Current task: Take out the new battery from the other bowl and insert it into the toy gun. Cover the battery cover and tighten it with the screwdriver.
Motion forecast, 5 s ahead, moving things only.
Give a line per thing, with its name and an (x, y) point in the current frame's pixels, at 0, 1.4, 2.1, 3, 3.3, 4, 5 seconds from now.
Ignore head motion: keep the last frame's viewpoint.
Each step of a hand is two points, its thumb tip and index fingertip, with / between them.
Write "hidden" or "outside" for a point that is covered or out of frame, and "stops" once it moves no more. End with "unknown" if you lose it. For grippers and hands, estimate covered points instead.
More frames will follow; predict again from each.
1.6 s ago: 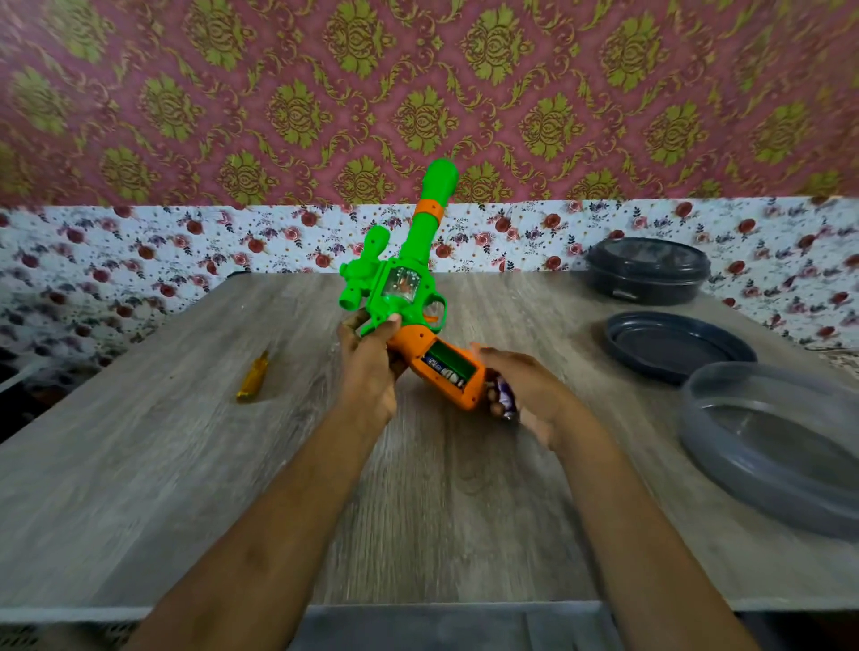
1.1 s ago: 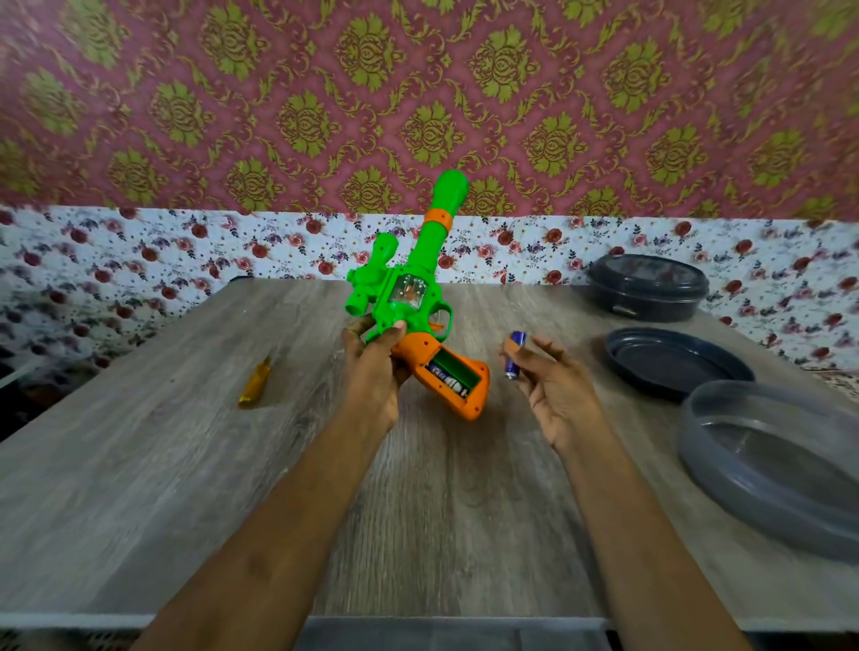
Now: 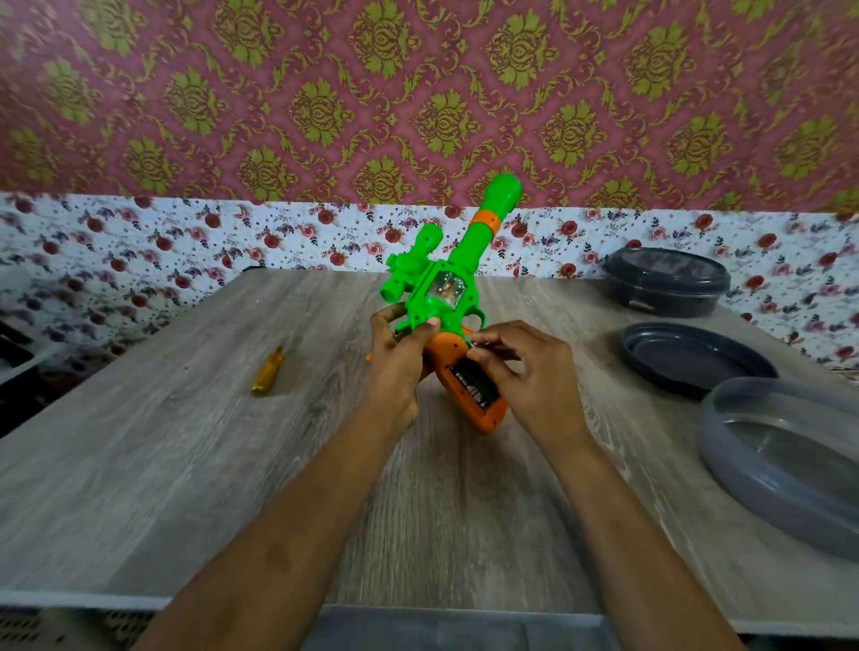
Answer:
green and orange toy gun: (448, 297) (473, 291) (511, 311) (537, 311) (539, 328) (534, 327) (522, 319)
purple AA battery: (475, 348) (488, 384) (508, 396) (512, 400) (506, 422) (495, 412) hidden
orange battery cover: (368, 357) (368, 357) (400, 355) (420, 343) (415, 371) (457, 407) (477, 425)
left hand: (436, 321)/(415, 306) (447, 315)/(434, 295) (406, 361)/(396, 355) (395, 338)/(398, 329) (403, 373)/(396, 344) (441, 394)/(443, 364) (467, 410)/(461, 382)
right hand: (475, 346)/(471, 337) (483, 339)/(470, 340) (479, 361)/(501, 338) (499, 359)/(533, 347) (495, 381)/(529, 365) (491, 375)/(519, 351) (484, 381)/(498, 340)

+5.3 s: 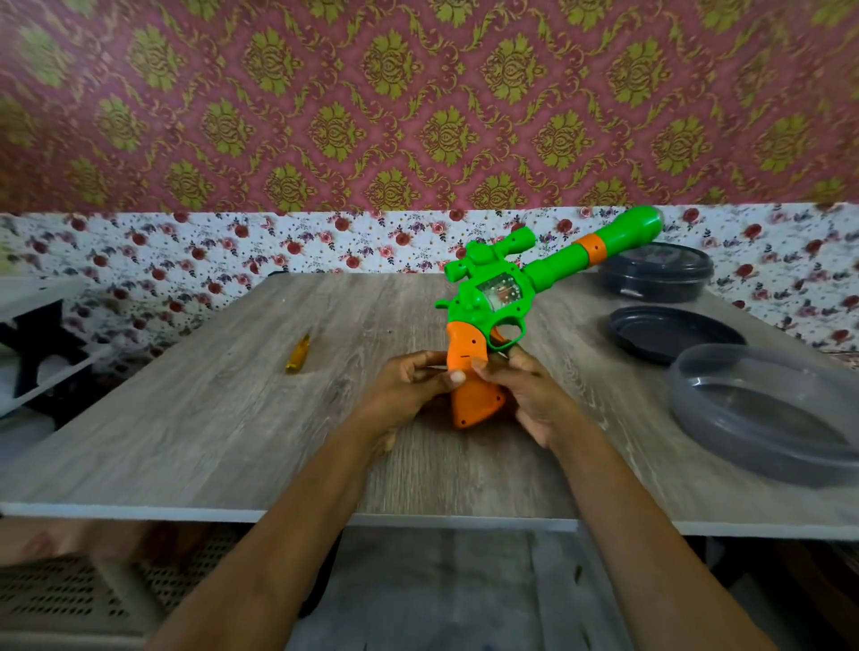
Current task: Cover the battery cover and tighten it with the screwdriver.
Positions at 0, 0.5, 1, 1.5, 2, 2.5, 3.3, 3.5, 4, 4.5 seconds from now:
tiny metal screw: hidden hidden hidden hidden (440, 355) (456, 368) (461, 374) (461, 376) hidden hidden
left hand: (464, 371)/(466, 354) (380, 328)/(387, 328) (381, 323)/(388, 328) (395, 325)/(398, 332) (437, 347)/(443, 353) (451, 363)/(460, 368) (461, 371)/(445, 359) (461, 373)/(448, 365) (388, 338)/(391, 344) (301, 357)/(288, 354)
right hand: (469, 365)/(467, 336) (476, 358)/(483, 332) (475, 355)/(482, 327) (471, 357)/(480, 334) (473, 358)/(479, 335) (476, 356)/(476, 339) stops

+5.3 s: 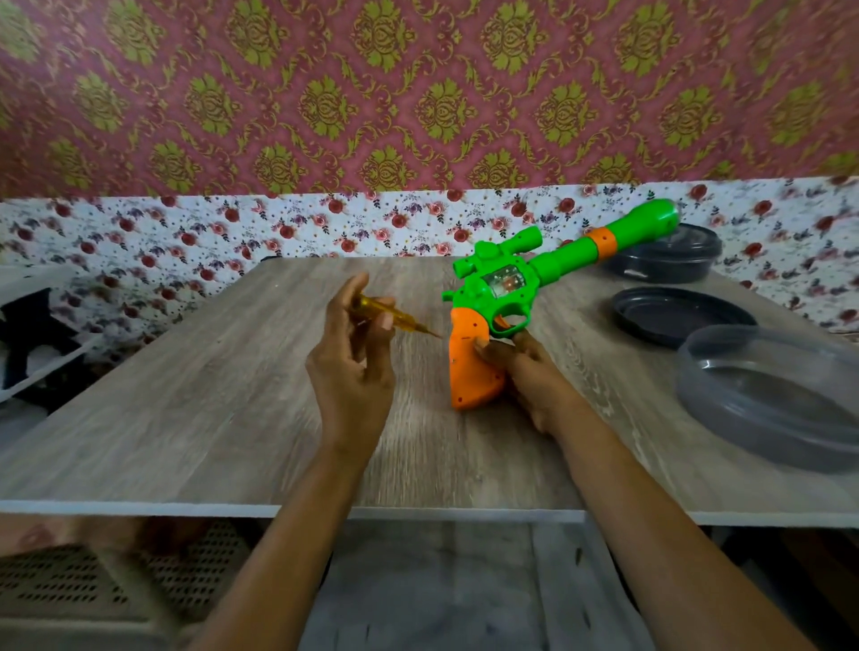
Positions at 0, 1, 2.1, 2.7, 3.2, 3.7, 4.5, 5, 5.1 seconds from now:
yellow screwdriver: (393, 315) (415, 327) (417, 348) (424, 337) (431, 339) (426, 338) (430, 346) (431, 337) (437, 341)
left hand: (385, 305)/(360, 266) (411, 319)/(390, 273) (413, 327)/(395, 312) (415, 330)/(396, 289) (412, 332)/(408, 290) (404, 329)/(399, 283) (437, 338)/(423, 307) (409, 331)/(416, 293) (422, 332)/(422, 295)

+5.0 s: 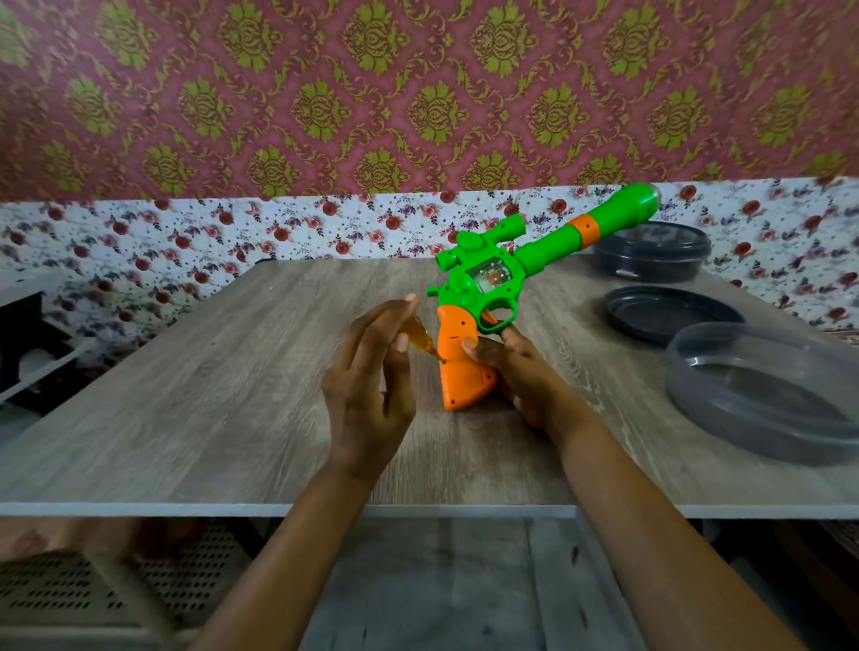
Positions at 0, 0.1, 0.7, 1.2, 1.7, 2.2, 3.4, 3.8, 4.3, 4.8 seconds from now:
yellow screwdriver: (419, 334) (425, 337) (419, 344) (428, 356) (427, 353) (428, 348) (425, 340) (424, 340) (417, 336) (417, 340)
left hand: (399, 329)/(405, 291) (411, 330)/(411, 293) (416, 333)/(409, 309) (410, 334)/(412, 320) (411, 331)/(409, 301) (413, 332)/(411, 308) (412, 331)/(418, 294) (406, 334)/(415, 293) (401, 333)/(404, 288) (403, 331)/(402, 290)

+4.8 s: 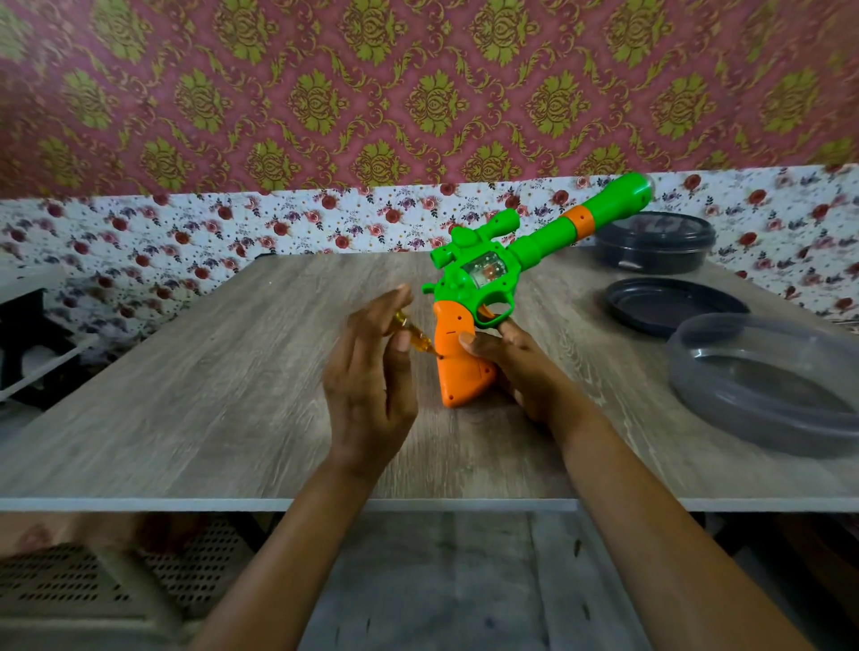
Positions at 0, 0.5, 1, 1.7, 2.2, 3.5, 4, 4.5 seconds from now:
yellow screwdriver: (413, 333) (405, 325) (400, 329) (427, 349) (415, 338) (427, 338) (428, 340) (413, 334)
left hand: (400, 324)/(398, 282) (380, 322)/(380, 279) (378, 318)/(379, 274) (408, 327)/(406, 294) (404, 333)/(402, 306) (412, 334)/(417, 285) (416, 341)/(427, 286) (394, 326)/(392, 278)

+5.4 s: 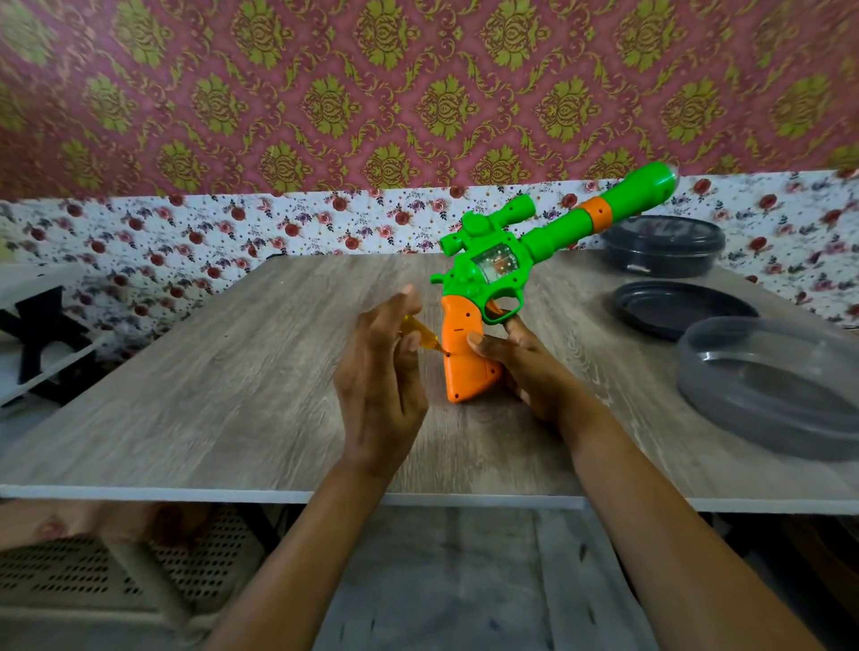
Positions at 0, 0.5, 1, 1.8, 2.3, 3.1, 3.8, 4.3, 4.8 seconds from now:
green and orange toy gun: (498, 268) (496, 270) (498, 271) (499, 272) (497, 273) (498, 274) (498, 275) (495, 274) (497, 286)
yellow screwdriver: (423, 333) (430, 344) (431, 346) (430, 345) (431, 336) (421, 331) (424, 337) (419, 336) (401, 330)
left hand: (409, 324)/(408, 286) (415, 325)/(416, 298) (427, 325)/(415, 293) (425, 328)/(425, 304) (417, 325)/(417, 275) (426, 325)/(415, 276) (427, 325)/(423, 283) (407, 325)/(409, 282) (400, 318)/(382, 285)
right hand: (467, 336)/(469, 301) (462, 338)/(467, 303) (467, 336)/(469, 302) (466, 339)/(470, 305) (463, 340)/(468, 304) (468, 338)/(470, 306) (470, 338)/(470, 305) (467, 338)/(467, 305) (463, 345)/(458, 329)

